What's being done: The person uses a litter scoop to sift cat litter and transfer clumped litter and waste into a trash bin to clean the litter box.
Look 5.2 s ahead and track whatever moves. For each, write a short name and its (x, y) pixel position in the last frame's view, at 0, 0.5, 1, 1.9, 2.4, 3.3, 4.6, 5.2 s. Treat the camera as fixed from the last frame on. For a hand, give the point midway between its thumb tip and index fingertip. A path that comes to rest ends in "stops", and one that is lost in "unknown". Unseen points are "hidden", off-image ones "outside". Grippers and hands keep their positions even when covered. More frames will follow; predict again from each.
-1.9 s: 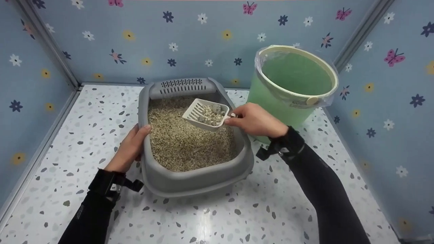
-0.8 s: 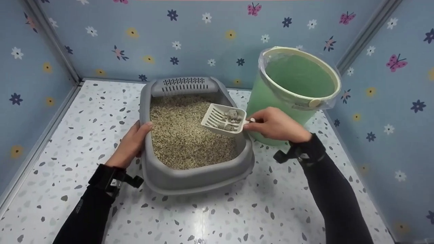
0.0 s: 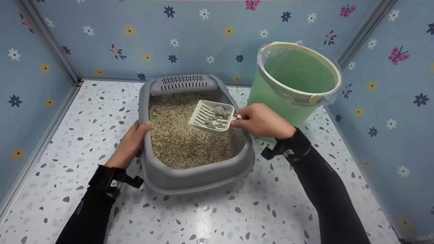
white slotted litter scoop: (216, 117) (218, 115) (234, 94) (298, 57) (298, 64) (303, 54) (207, 105) (194, 111)
bunch of gray litter clumps: (219, 115) (221, 115) (236, 93) (301, 57) (290, 75) hidden hidden hidden
right hand: (233, 124) (232, 122) (249, 102) (306, 73) (317, 71) (320, 61) (218, 107) (205, 113)

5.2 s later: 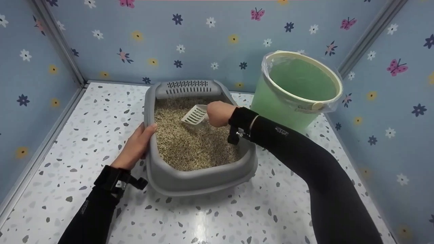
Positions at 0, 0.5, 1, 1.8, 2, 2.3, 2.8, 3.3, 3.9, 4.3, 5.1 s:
white slotted litter scoop: (199, 115) (193, 114) (194, 118) (198, 123) stops
gray plastic litter box: (199, 138) (199, 138) (199, 138) (199, 138) (199, 138) (199, 138) (199, 138) (192, 135) (190, 135) (186, 134) (182, 134)
left hand: (151, 124) (151, 124) (152, 124) (151, 126) (150, 126) (153, 127) (157, 133) (148, 127) (138, 141) (126, 135) (119, 143)
right hand: (210, 117) (204, 114) (206, 120) (233, 105) (243, 113) (245, 122) (241, 127) (239, 136) (233, 127) (231, 136) (233, 127)

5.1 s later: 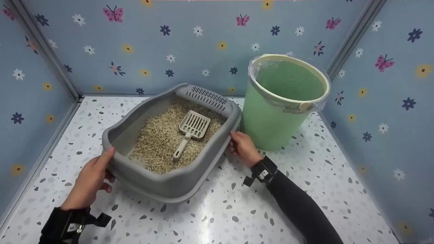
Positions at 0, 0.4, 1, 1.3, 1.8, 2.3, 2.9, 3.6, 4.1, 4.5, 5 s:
white slotted litter scoop: (191, 130) (191, 133) (191, 133) (192, 135) (192, 136) (191, 137) (190, 137) (189, 140) (188, 141) stops
gray plastic litter box: (173, 142) (168, 142) (167, 141) (170, 138) (170, 138) (171, 129) (170, 128) (175, 129) (177, 130) (179, 131) (181, 132)
left hand: (110, 152) (100, 139) (113, 153) (106, 139) (107, 156) (100, 138) (117, 146) (131, 133) (138, 133) (131, 133) (136, 142)
right hand: (225, 133) (222, 148) (232, 136) (229, 149) (240, 139) (232, 157) (233, 136) (233, 142) (233, 147) (234, 151) (238, 146)

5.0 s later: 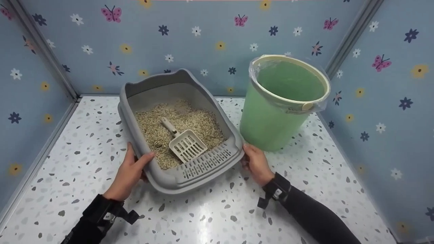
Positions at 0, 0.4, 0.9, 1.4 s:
gray plastic litter box: (180, 131) (185, 132) (186, 132) (191, 133)
left hand: (135, 142) (133, 132) (135, 139) (140, 138)
right hand: (237, 146) (234, 159) (229, 138) (234, 146)

